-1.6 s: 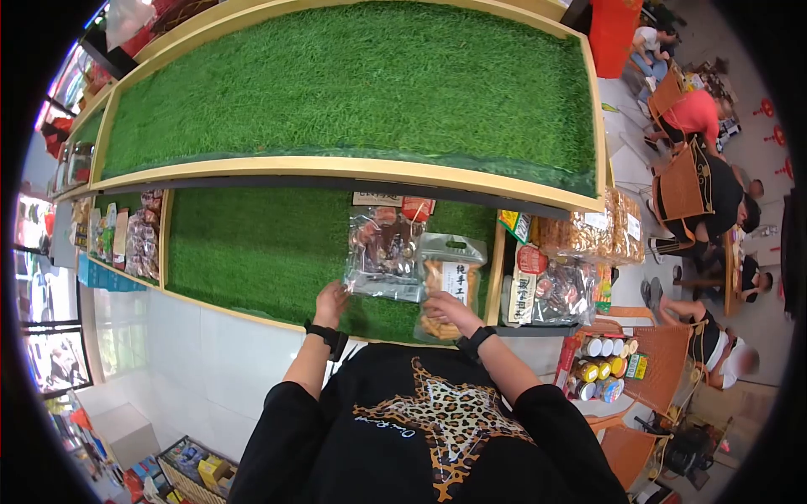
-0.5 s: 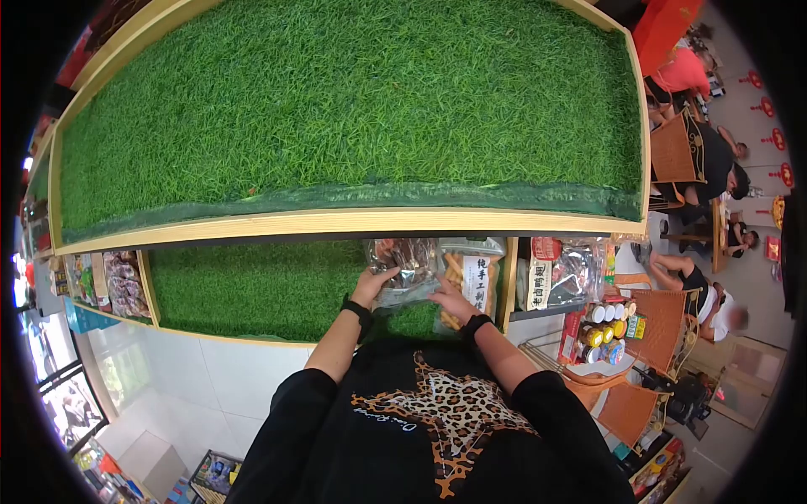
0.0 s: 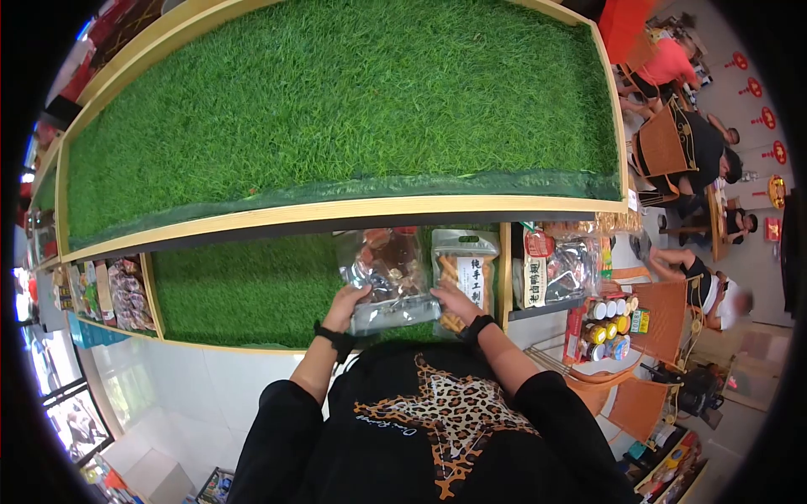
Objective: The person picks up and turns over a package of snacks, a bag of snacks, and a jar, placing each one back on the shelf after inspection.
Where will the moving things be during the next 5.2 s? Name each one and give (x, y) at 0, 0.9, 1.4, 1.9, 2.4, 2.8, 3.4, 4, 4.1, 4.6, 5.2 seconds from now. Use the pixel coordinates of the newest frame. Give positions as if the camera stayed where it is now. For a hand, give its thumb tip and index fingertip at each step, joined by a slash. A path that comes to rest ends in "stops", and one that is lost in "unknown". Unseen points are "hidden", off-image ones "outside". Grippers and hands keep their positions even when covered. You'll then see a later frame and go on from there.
clear package of dark meat snacks: (388, 275) (468, 315) (573, 302) (581, 279) (574, 275) (580, 277) (570, 276) (572, 266) (570, 267) (574, 267) (577, 272)
left hand: (367, 288)/(371, 288) (475, 338)/(481, 326) (536, 341)/(532, 321) (547, 310)/(539, 313) (527, 301)/(525, 304) (542, 291)/(524, 285) (526, 287)/(524, 288) (527, 275)/(524, 274) (524, 277)/(519, 273) (531, 277)/(523, 271) (443, 300)/(441, 295)
right hand: (432, 289)/(435, 284) (535, 299)/(511, 295) (602, 303)/(593, 291) (615, 281)/(608, 274) (607, 262)/(602, 256) (615, 267)/(607, 260) (603, 271)/(596, 270) (606, 257)/(599, 254) (604, 259)/(599, 256) (608, 259)/(604, 258) (571, 288)/(569, 280)

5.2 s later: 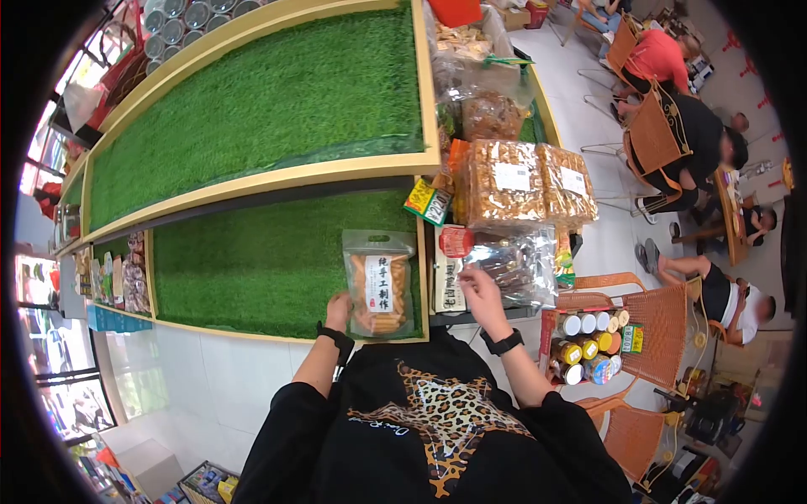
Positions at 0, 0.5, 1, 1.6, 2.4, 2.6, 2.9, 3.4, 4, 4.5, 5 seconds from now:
bag of stick snacks with white label: (378, 282) (378, 281) (378, 282) (388, 284) (372, 274) (366, 265) (398, 263) (483, 274) (512, 267) (513, 268) (499, 260)
left hand: (350, 295)/(353, 292) (351, 306)/(352, 303) (352, 304)/(354, 306) (381, 297)/(377, 308) (354, 278)/(363, 291) (351, 286)/(363, 295) (385, 313)/(392, 311) (421, 291)/(436, 286) (471, 280)/(477, 284) (467, 280)/(471, 284) (452, 270)/(456, 274)
right hand: (463, 283)/(462, 275) (400, 312)/(414, 300) (404, 312)/(407, 310) (410, 320)/(409, 322) (406, 313)/(409, 326) (414, 306)/(402, 303) (462, 301)/(448, 284) (541, 290)/(533, 282) (564, 251)/(565, 244) (560, 248)/(560, 246) (550, 244)/(550, 240)

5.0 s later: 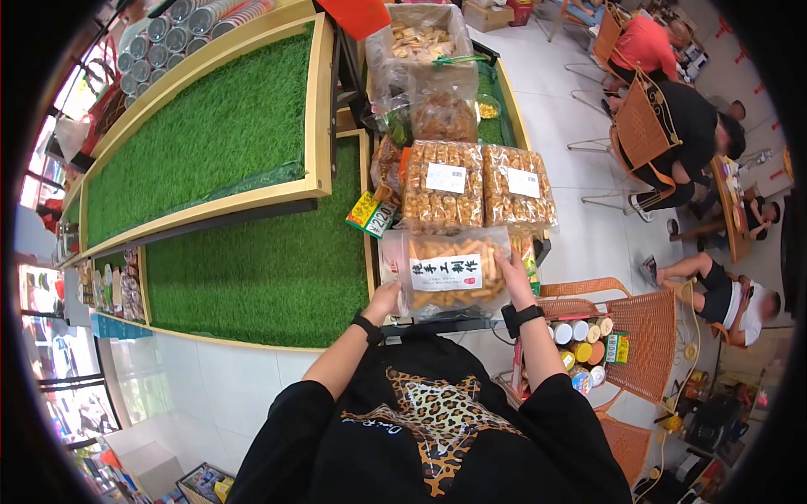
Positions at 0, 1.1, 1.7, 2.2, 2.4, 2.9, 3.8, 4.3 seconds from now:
left hand: (398, 281)/(405, 286) (360, 288)/(363, 282) (312, 317)/(300, 302) (230, 424)/(220, 416) (232, 463)/(226, 457) (241, 484)/(239, 480) (148, 418)/(147, 415) (116, 412)/(118, 405)
right hand: (498, 253)/(503, 248) (493, 285)/(521, 267) (387, 339)/(386, 316) (285, 376)/(278, 353) (243, 426)/(231, 407) (206, 439)/(193, 423) (138, 377)/(132, 364) (116, 370)/(111, 359)

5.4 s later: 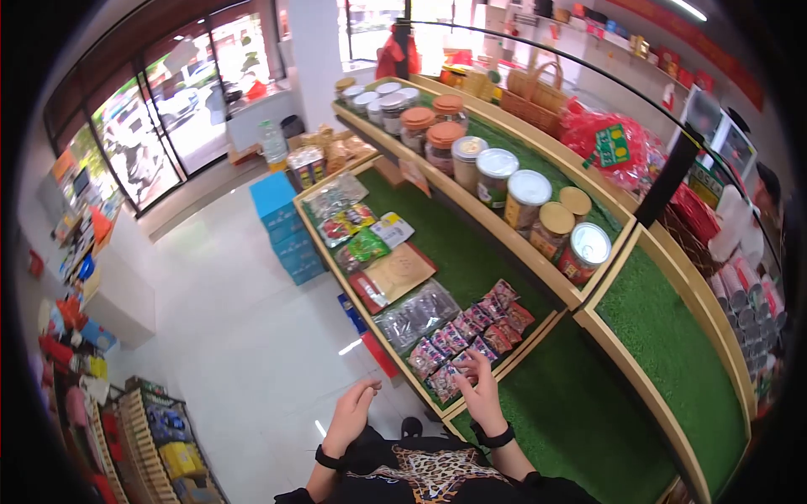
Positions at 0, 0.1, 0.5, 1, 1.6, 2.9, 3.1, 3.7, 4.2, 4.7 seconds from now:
silver-lidded jar with red label: (584, 253) (584, 253) (584, 253) (584, 253) (584, 253) (573, 300) (539, 321) (438, 306) (309, 308) (211, 318)
left hand: (372, 392)/(379, 384) (382, 380)/(390, 373) (398, 318)/(406, 315) (415, 302)/(425, 304) (555, 263)/(561, 238) (541, 301)/(553, 267) (520, 304)/(525, 280) (407, 300)/(429, 303) (272, 307)/(294, 282) (177, 304)/(208, 295)
right hand: (457, 378)/(469, 353) (472, 371)/(486, 352) (471, 353)/(489, 340) (470, 372)/(495, 367) (590, 265)/(606, 261) (577, 320)/(599, 305) (546, 340)/(567, 325) (459, 328)/(471, 306) (319, 307)/(339, 291) (207, 314)/(225, 290)

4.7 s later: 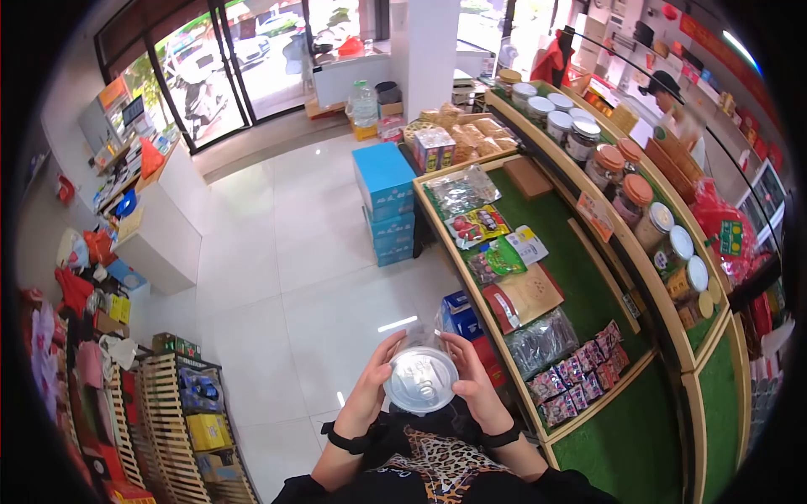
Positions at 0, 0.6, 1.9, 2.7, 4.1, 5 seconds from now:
silver-lidded jar with red label: (421, 374) (389, 279) (363, 142) (378, 112) (387, 139) (389, 138)
left hand: (387, 368)/(405, 335) (367, 285)/(358, 266) (345, 131)/(347, 134) (364, 99)/(363, 105) (382, 128)/(384, 133) (358, 121)/(361, 129)
right hand: (453, 387)/(445, 337) (415, 265)/(395, 264) (376, 127)/(369, 137) (389, 98)/(383, 108) (388, 130)/(391, 132) (403, 123)/(399, 129)

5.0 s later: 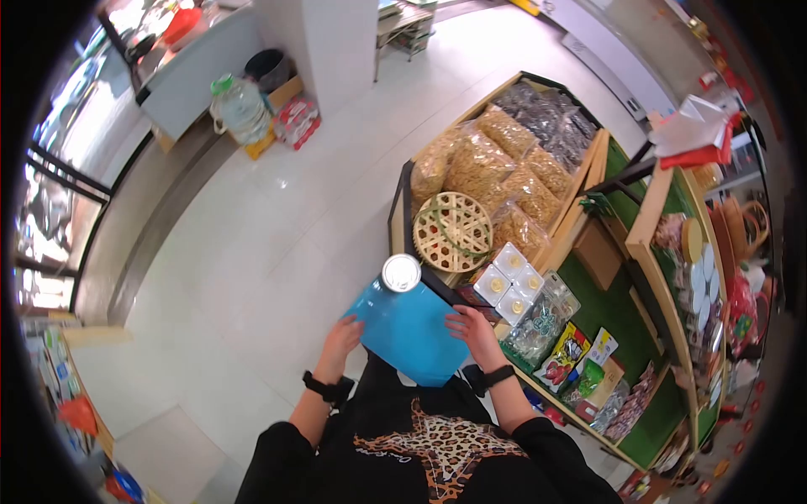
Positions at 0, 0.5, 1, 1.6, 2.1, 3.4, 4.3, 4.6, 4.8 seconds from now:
silver-lidded jar with yellow label: (709, 395) (709, 395) (709, 395) (709, 395) (709, 395) (709, 395) (706, 403) (707, 414) (694, 429)
left hand: (355, 325)/(357, 317) (451, 358)/(453, 349) (514, 427)/(512, 414) (566, 501)/(574, 487) (600, 482)/(606, 470) (661, 446)/(665, 435) (700, 426)/(706, 404) (697, 430)/(708, 412) (689, 443)/(701, 424)
right hand: (471, 309)/(454, 307) (513, 355)/(493, 344) (571, 453)/(563, 439) outside/(567, 503) (596, 502)/(595, 491) (668, 442)/(668, 435) (704, 413)/(711, 405) (703, 431)/(711, 420) (697, 443)/(702, 429)

